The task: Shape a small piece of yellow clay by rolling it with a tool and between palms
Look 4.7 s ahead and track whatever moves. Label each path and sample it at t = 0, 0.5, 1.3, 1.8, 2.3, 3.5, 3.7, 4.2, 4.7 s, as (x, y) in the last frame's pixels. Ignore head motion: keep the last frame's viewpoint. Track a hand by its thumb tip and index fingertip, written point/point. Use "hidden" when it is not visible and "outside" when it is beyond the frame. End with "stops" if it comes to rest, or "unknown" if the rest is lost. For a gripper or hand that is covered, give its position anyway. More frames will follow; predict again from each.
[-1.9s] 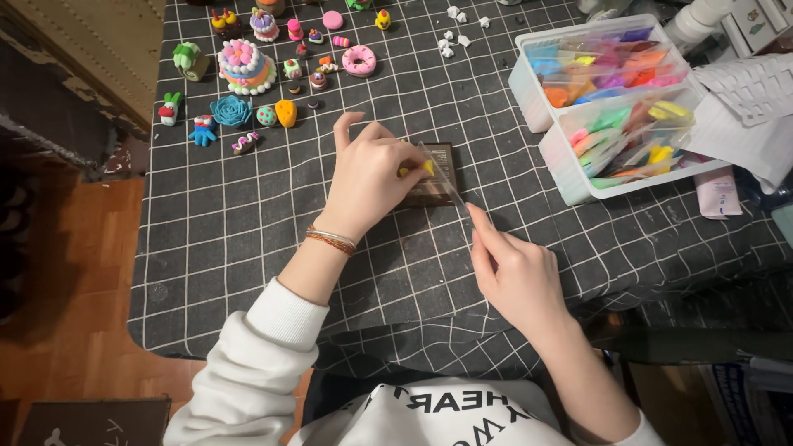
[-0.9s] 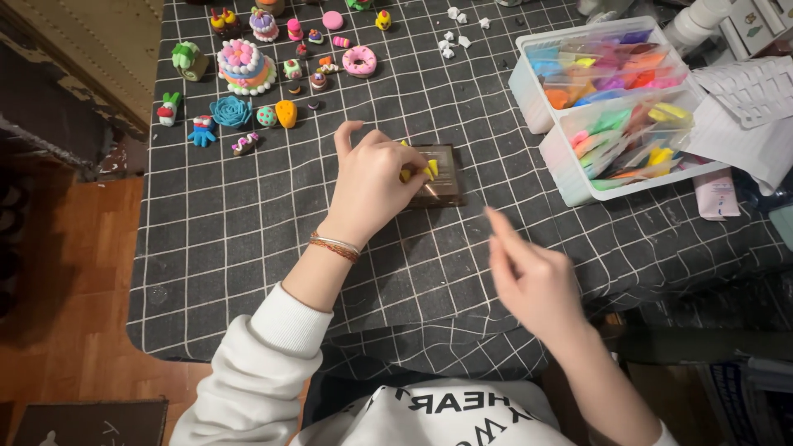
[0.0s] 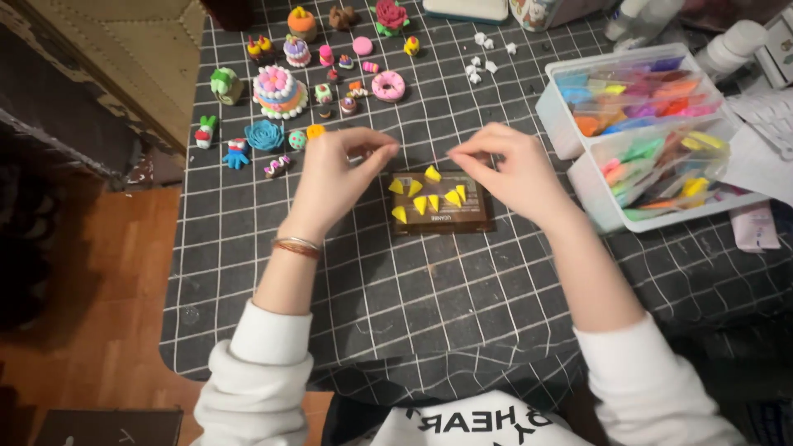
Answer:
small yellow clay piece: (396, 186) (396, 186) (395, 169) (387, 146) (392, 154) (380, 133) (386, 141) stops
small yellow clay piece: (432, 175) (429, 168) (449, 151) (466, 139) (452, 144) (460, 129) (458, 144) (460, 127) (457, 135)
left hand: (394, 152)/(401, 143) (388, 150)/(392, 149) (399, 178)/(399, 166) (408, 151)/(398, 147) (414, 159)/(408, 143) (382, 123)/(396, 124) (407, 144)/(399, 132) (389, 126)/(405, 133) (402, 136)/(401, 125)
right hand: (457, 159)/(451, 153) (430, 172)/(425, 161) (446, 136)/(439, 141) (449, 142)/(452, 139) (441, 149)/(443, 131) (461, 122)/(444, 118) (442, 151)/(447, 137) (466, 122)/(446, 119) (445, 143)/(447, 124)

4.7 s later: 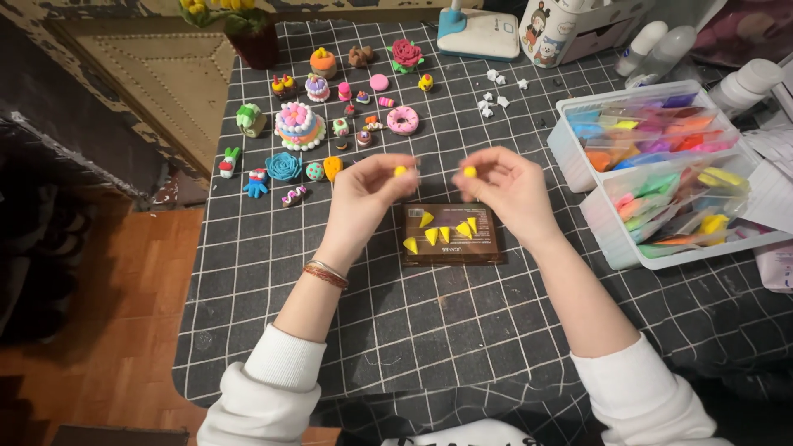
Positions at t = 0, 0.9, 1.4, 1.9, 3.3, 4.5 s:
small yellow clay piece: (400, 171) (401, 165) (407, 169) (411, 171) (411, 171) (416, 180)
left hand: (417, 171)/(415, 160) (399, 153)/(419, 154) (423, 171)/(418, 164) (410, 160)/(429, 162) (417, 167)/(427, 158) (413, 164)/(434, 175)
right hand: (458, 178)/(460, 160) (477, 152)/(461, 146) (461, 175)/(464, 162) (473, 157)/(458, 150) (461, 169)/(455, 149) (470, 162)/(453, 171)

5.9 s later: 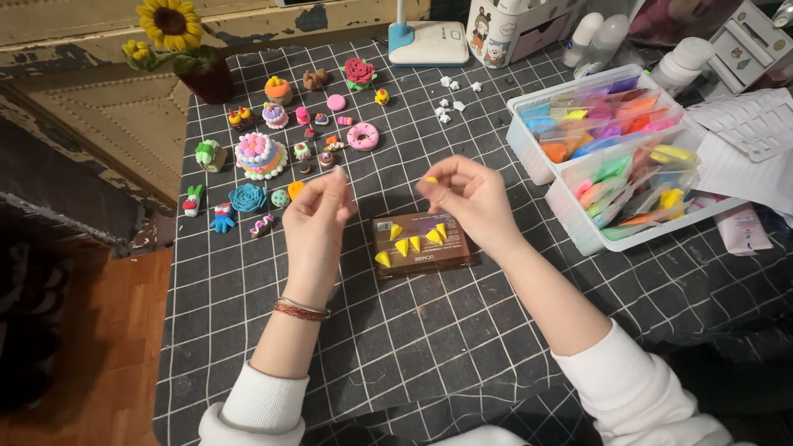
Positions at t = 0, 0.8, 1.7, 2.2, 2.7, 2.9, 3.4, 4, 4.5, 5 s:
small yellow clay piece: hidden (375, 194) (389, 203) (356, 187) (350, 191) (349, 192) hidden hidden hidden hidden
small yellow clay piece: (430, 181) hidden (401, 202) (368, 182) (371, 186) (372, 187) (374, 191) (377, 195) stops
small yellow clay piece: (395, 230) (395, 230) (394, 232) (393, 234) (413, 188) (417, 192) (423, 190) stops
left hand: (338, 175)/(344, 174) (365, 187)/(383, 192) (394, 200)/(399, 193) (367, 185)/(365, 169) (365, 184)/(368, 172) (364, 183)/(369, 173) (367, 184)/(374, 175) (371, 186)/(378, 179) stops
right hand: (420, 183)/(421, 177) (417, 186)/(413, 186) (400, 209)/(396, 190) (395, 226)/(395, 222) (406, 196)/(402, 170) (408, 200)/(407, 184) (410, 197)/(414, 191) (419, 184)/(406, 175) (425, 177)/(408, 166) (410, 193)/(405, 177)

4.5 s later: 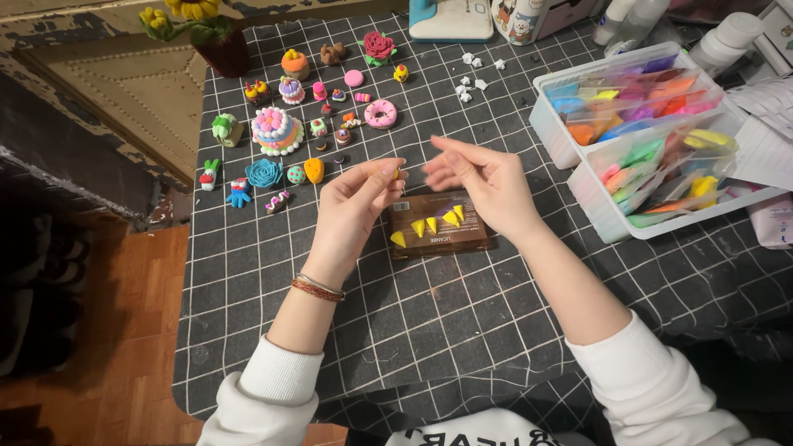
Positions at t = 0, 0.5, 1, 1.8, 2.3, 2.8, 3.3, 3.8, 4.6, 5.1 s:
small yellow clay piece: (398, 175) (398, 176) (402, 178) (409, 184) (411, 191) hidden hidden hidden hidden hidden
small yellow clay piece: (442, 163) (442, 164) (441, 172) (432, 169) (418, 187) (380, 161) (391, 172) (396, 175) (400, 177) (403, 179)
small yellow clay piece: (398, 238) (398, 238) (398, 238) (398, 238) (398, 238) (394, 239) (433, 170) (435, 162) (451, 156) (449, 157)
left hand: (391, 164)/(399, 159) (391, 166)/(402, 160) (395, 169)/(410, 166) (407, 175)/(410, 169) (407, 177)/(413, 174) (373, 156)/(376, 149) (384, 161)/(396, 162) (388, 163)/(402, 166) (393, 166)/(405, 170) (397, 168)/(409, 169)
right hand: (447, 154)/(429, 143) (431, 172)/(426, 155) (427, 181)/(430, 167) (429, 173)/(419, 164) (416, 190)/(414, 177) (388, 251)/(393, 233) (434, 171)/(418, 160) (437, 168)/(418, 153) (442, 158)/(439, 155) (451, 151)/(435, 149)

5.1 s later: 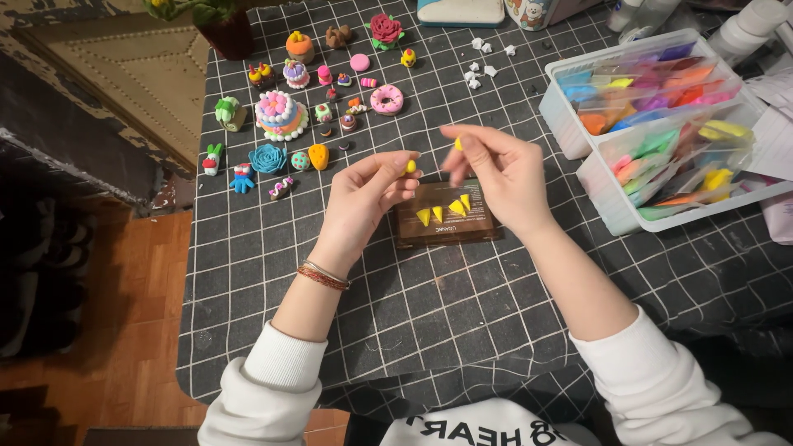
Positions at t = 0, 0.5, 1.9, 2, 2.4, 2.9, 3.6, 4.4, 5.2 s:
small yellow clay piece: (460, 144) (456, 138) (447, 160) (446, 152) (430, 171) (398, 152) (399, 155) (400, 158) (404, 162)
small yellow clay piece: (424, 216) (424, 216) (424, 216) (424, 216) (424, 216) (424, 215) (439, 169) (439, 170) (446, 152)
left hand: (406, 154)/(417, 156) (409, 159)/(418, 155) (410, 159)/(422, 164) (413, 161)/(422, 162) (420, 167)/(424, 162) (391, 149)/(394, 139) (390, 148)/(394, 140) (393, 150)/(402, 145) (398, 154)/(410, 151)
right hand: (462, 138)/(445, 136) (454, 143)/(439, 127) (435, 168)/(436, 155) (443, 156)/(432, 144) (426, 181)/(429, 161) (411, 230)/(422, 207) (430, 178)/(425, 163) (428, 178)/(424, 159) (438, 157)/(429, 140)

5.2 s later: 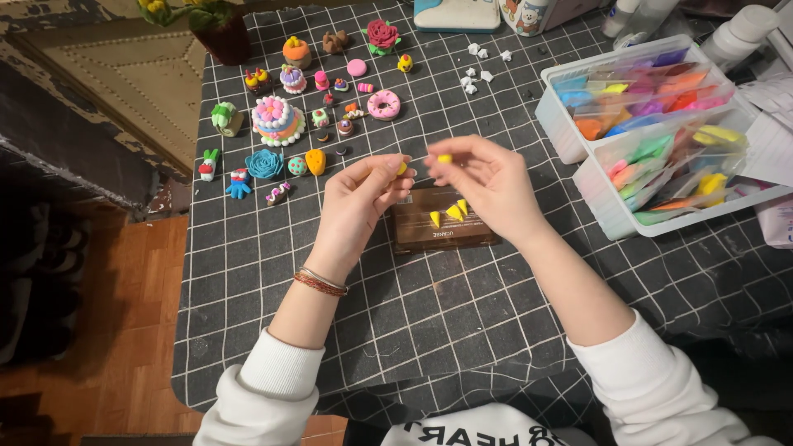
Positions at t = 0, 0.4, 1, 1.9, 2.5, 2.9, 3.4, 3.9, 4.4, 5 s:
small yellow clay piece: hidden hidden (388, 200) (376, 198) (368, 196) (373, 196) (379, 201) (384, 204) (385, 209) (389, 213)
small yellow clay piece: hidden hidden (397, 193) (383, 189) (374, 186) (381, 189) (385, 192) (390, 195) (391, 201) (395, 206)
small yellow clay piece: hidden hidden (404, 185) (391, 181) (382, 178) (389, 180) (393, 185) (396, 186) (399, 192) (403, 199)
small yellow clay piece: (401, 168) (403, 170) (413, 177) (400, 172) (391, 168) (398, 172) (401, 176) (403, 176) (408, 185) (411, 191)
small yellow clay piece: (444, 159) (443, 164) (441, 156) (412, 164) (400, 158) (406, 162) (410, 165) (411, 166) (417, 175) (421, 183)
small yellow clay piece: (435, 218) (435, 218) (435, 218) (435, 218) (440, 184) (444, 170) (450, 164) (448, 168) (447, 160) (435, 175)
left hand: (395, 160)/(407, 157) (400, 161)/(412, 160) (411, 167)/(420, 166) (406, 166)/(411, 157) (383, 153)/(401, 154) (394, 157)/(406, 157) (398, 162)/(410, 157) (395, 161)/(413, 163) (412, 169)/(420, 165) (421, 171)/(428, 176)
right hand: (435, 164)/(426, 147) (430, 171)/(428, 149) (437, 160)/(426, 143) (418, 190)/(420, 157) (425, 198)/(425, 179) (434, 177)/(430, 166) (435, 170)/(429, 156) (434, 179)/(435, 159) (448, 155)/(436, 152) (428, 182)/(428, 164)

